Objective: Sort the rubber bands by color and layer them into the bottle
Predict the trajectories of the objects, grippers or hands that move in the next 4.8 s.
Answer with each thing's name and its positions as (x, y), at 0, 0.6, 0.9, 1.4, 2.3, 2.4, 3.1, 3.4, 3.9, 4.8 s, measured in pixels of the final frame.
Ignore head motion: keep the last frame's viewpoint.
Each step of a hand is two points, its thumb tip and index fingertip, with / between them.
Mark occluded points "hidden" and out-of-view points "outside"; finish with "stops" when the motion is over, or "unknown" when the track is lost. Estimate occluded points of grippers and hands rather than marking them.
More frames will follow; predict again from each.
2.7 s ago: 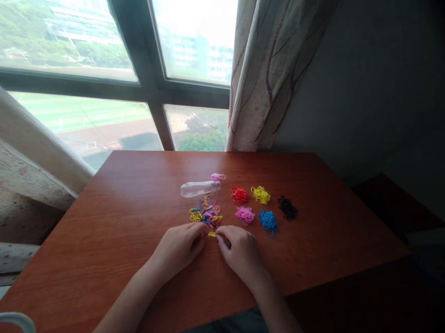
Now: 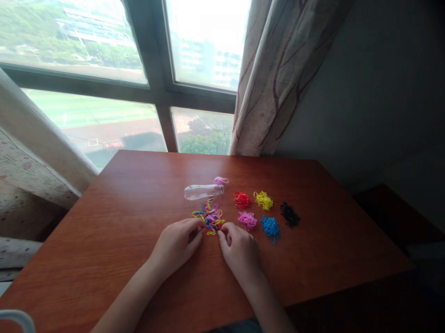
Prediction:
red rubber band: (219, 230) (223, 230) (240, 206) (246, 199) hidden hidden hidden hidden hidden hidden
pink rubber band: hidden hidden hidden hidden hidden hidden hidden (210, 224) (205, 227) (244, 215)
left hand: (201, 231)/(205, 232) (201, 233)/(206, 235) (200, 233)/(206, 234) (200, 233)/(206, 234) (204, 235)/(210, 233) (204, 235)/(210, 234) (202, 232)/(210, 227) (205, 231)/(212, 224) (203, 229)/(206, 227) (243, 215)/(243, 217)
right hand: (223, 233)/(222, 234) (229, 231)/(225, 235) (245, 209)/(242, 212) (251, 200)/(248, 201) (225, 236)/(220, 238) (222, 239)/(219, 242) (220, 236)/(216, 236) (221, 236)/(217, 237) (221, 238)/(216, 240) (226, 247)/(222, 251)

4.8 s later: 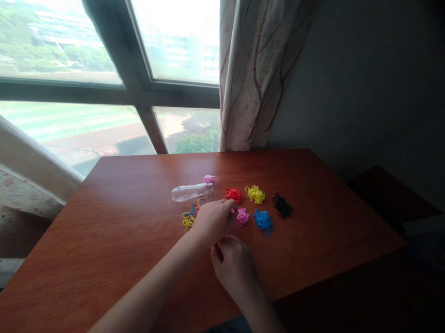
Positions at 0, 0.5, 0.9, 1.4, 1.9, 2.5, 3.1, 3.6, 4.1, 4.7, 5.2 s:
yellow rubber band: (204, 237) (205, 241) (203, 241) (223, 224) (257, 190) hidden hidden hidden hidden hidden hidden
left hand: (233, 212)/(234, 214) (209, 219)/(209, 220) (191, 235)/(193, 236) (193, 239)/(197, 239) (192, 239)/(198, 239) (193, 238)/(198, 238) (194, 238)/(198, 238) (193, 238)/(198, 239) (188, 232)/(192, 223) (190, 232)/(191, 231) (197, 231)/(200, 230)
right hand: (219, 246)/(215, 250) (217, 245)/(211, 247) (212, 243)/(209, 244) (233, 226)/(229, 227) (261, 187)/(260, 190) (237, 211)/(234, 213) (220, 232)/(215, 236) (221, 233)/(216, 236) (221, 234)/(216, 237) (221, 234)/(215, 237) (221, 237)/(214, 240)

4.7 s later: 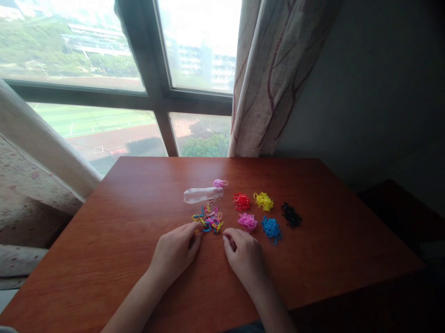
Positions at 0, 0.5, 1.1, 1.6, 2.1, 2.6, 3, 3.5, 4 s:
blue rubber band: (207, 230) (208, 230) (273, 221) hidden hidden hidden hidden hidden hidden
left hand: (200, 233)/(201, 233) (207, 232)/(209, 232) (269, 223)/(267, 222) (211, 216)/(211, 218) (187, 221)/(187, 222) (198, 231)/(204, 229) stops
right hand: (229, 238)/(224, 240) (229, 241)/(223, 243) (232, 250)/(228, 249) (228, 241)/(223, 242) (223, 236)/(222, 226) (223, 237)/(218, 230) (224, 237)/(222, 241) stops

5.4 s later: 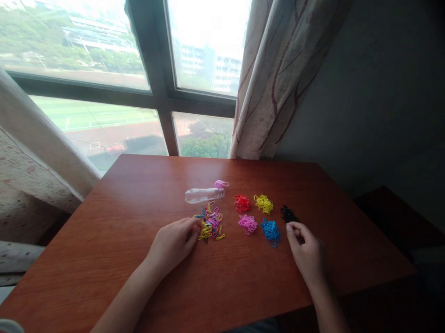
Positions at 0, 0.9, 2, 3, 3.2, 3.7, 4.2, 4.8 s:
yellow rubber band: hidden (201, 233) (239, 216) hidden hidden hidden hidden hidden
left hand: (198, 228)/(201, 229) (196, 235)/(199, 237) (232, 219)/(232, 222) (212, 219)/(212, 221) (200, 226)/(199, 231) (197, 231)/(198, 233) stops
right hand: (289, 228)/(287, 228) (229, 240)/(225, 243) (229, 241)/(227, 246) (231, 238)/(226, 241) (232, 237)/(225, 236) (229, 240)/(223, 240) (228, 240)/(222, 239) (228, 241)/(224, 245)

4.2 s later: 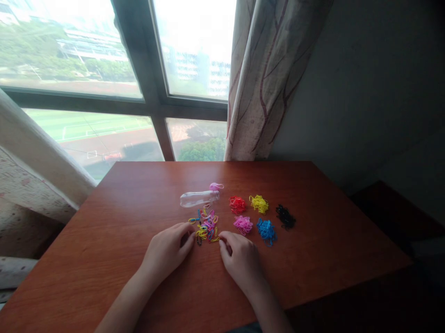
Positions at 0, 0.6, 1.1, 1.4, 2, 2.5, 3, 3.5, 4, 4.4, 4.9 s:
yellow rubber band: (216, 240) (215, 240) (214, 241) (215, 240) (212, 244) (261, 201) (261, 200) hidden hidden hidden hidden
left hand: (193, 235)/(194, 237) (192, 236)/(194, 238) (193, 237)/(194, 239) (192, 237)/(194, 239) (192, 238)/(193, 240) (191, 238)/(193, 242) (192, 238)/(194, 241) (192, 238)/(193, 241) (194, 238)/(198, 237) (203, 240)/(211, 238) (208, 244)/(214, 242)
right hand: (224, 242)/(218, 241) (224, 243)/(221, 247) (223, 244)/(219, 247) (223, 243)/(219, 246) (222, 246)/(217, 250) (265, 201)/(265, 203) (265, 201)/(264, 202) (234, 233)/(230, 234) (228, 241)/(223, 245) stops

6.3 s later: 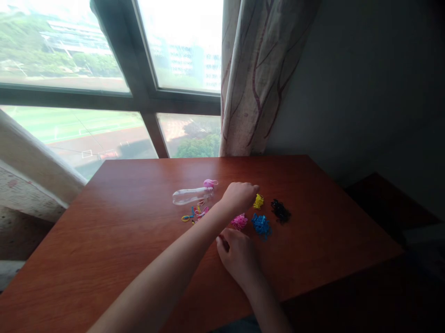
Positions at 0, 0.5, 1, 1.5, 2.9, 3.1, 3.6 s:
black rubber band: (193, 240) (193, 240) (193, 239) (194, 239) (286, 216) hidden hidden
left hand: (253, 195)/(253, 194) (201, 211)/(203, 211) (191, 224)/(192, 225) (191, 226)/(193, 226) (191, 232)/(199, 232) (191, 233)/(198, 232) (193, 235)/(201, 230)
right hand: (221, 238)/(219, 243) (221, 238)/(216, 242) (198, 247)/(196, 249) (200, 244)/(195, 247) (291, 216)/(291, 217) (276, 220)/(276, 221) (219, 239)/(213, 240)

